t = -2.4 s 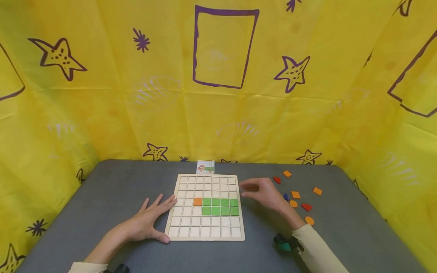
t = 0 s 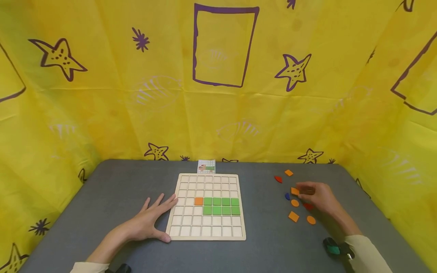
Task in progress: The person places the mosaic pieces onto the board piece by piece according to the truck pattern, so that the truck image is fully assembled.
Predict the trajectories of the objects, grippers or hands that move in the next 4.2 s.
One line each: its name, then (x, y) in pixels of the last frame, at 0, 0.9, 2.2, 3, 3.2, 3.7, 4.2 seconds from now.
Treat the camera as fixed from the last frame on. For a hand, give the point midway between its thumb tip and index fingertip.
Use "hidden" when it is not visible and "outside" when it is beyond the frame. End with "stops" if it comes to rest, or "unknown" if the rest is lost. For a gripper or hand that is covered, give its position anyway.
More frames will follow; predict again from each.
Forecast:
orange square tile: (295, 191) (267, 185) (229, 189) (209, 189) (204, 190) (200, 192) (199, 193)
right hand: (296, 192) (268, 186) (227, 191) (206, 190) (201, 191) (198, 192) (197, 193)

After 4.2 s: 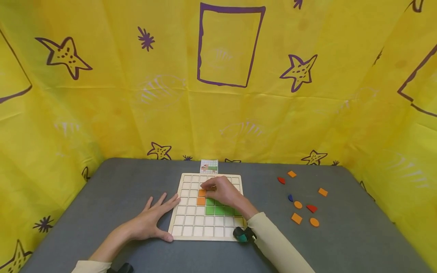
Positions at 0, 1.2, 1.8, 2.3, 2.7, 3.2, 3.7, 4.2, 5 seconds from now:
red quarter-circle tile: (312, 209) (312, 209) (312, 209) (312, 209) (312, 209) (312, 209) (312, 206) (299, 196) (268, 188)
right hand: (200, 193) (230, 188) (262, 187) (290, 194) (305, 205) (311, 210) (310, 209) (298, 197) (267, 189)

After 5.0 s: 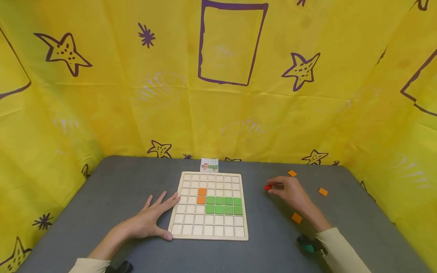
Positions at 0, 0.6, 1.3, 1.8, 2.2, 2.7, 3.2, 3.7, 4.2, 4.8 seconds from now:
red quarter-circle tile: (268, 187) (245, 186) (225, 188) (211, 189) (200, 190) (193, 191) stops
right hand: (267, 189) (242, 188) (222, 191) (207, 192) (196, 191) (189, 192) (189, 193) (195, 191) (214, 187) (251, 179)

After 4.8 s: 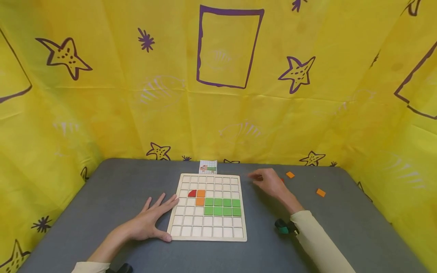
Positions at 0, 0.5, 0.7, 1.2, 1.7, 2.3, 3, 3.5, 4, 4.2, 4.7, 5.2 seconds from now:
red quarter-circle tile: (279, 181) (279, 181) (279, 181) (278, 180) (274, 179) (275, 181) (269, 183) (258, 184) (257, 189) (257, 190) (254, 188) (237, 187)
right hand: (249, 180) (275, 179) (280, 179) (276, 180) (271, 179) (274, 181) (268, 183) (257, 184) (255, 188) (255, 191) (252, 189) (233, 188)

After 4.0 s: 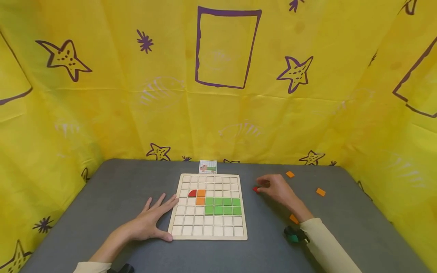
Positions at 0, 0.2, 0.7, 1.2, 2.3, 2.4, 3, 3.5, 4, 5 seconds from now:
red quarter-circle tile: (256, 189) (256, 190) (254, 188) (237, 186) (198, 197) (194, 197) (183, 201) stops
right hand: (255, 188) (255, 190) (252, 188) (233, 187) (194, 200) (190, 200) (179, 201) (178, 202) (178, 203) (196, 198)

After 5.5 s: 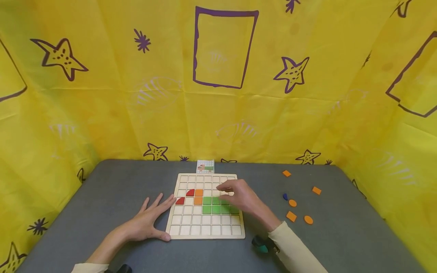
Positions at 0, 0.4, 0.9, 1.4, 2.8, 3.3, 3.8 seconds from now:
orange square tile: (292, 216) (292, 216) (292, 216) (292, 216) (277, 207) (259, 201) (238, 200)
right hand: (216, 195) (235, 195) (262, 195) (283, 205) (276, 210) (258, 204) (235, 203)

